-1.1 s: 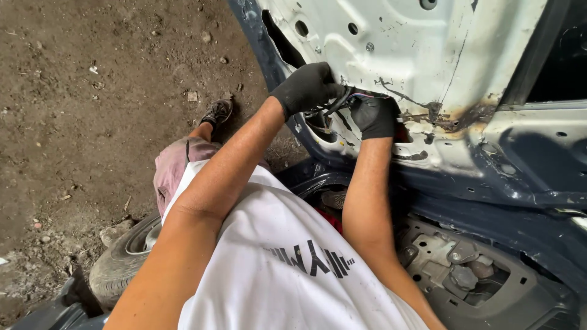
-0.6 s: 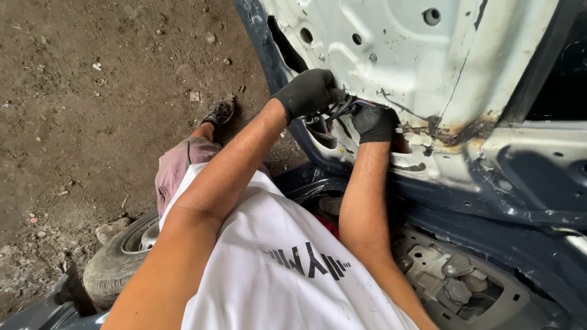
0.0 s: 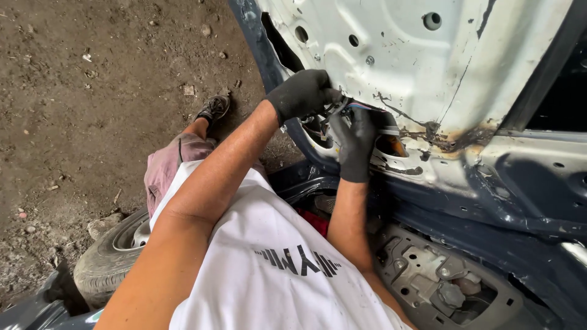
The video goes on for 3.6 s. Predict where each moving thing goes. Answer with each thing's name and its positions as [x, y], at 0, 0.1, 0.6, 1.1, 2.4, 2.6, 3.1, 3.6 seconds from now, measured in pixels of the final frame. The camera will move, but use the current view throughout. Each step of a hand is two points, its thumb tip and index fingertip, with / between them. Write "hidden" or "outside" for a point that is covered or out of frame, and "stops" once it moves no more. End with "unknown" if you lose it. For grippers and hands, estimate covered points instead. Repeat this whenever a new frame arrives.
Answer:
left hand: [340, 96]/[328, 91] [341, 96]/[328, 91] [340, 102]/[335, 96] [342, 105]/[334, 108] [342, 85]/[333, 96] [345, 89]/[336, 93] [343, 92]/[336, 92] [341, 98]/[336, 101]
right hand: [339, 117]/[346, 101] [343, 113]/[346, 102] [346, 105]/[347, 101] [344, 102]/[344, 108] [348, 101]/[348, 95] [347, 100]/[347, 95] [350, 104]/[352, 93] [347, 94]/[337, 98]

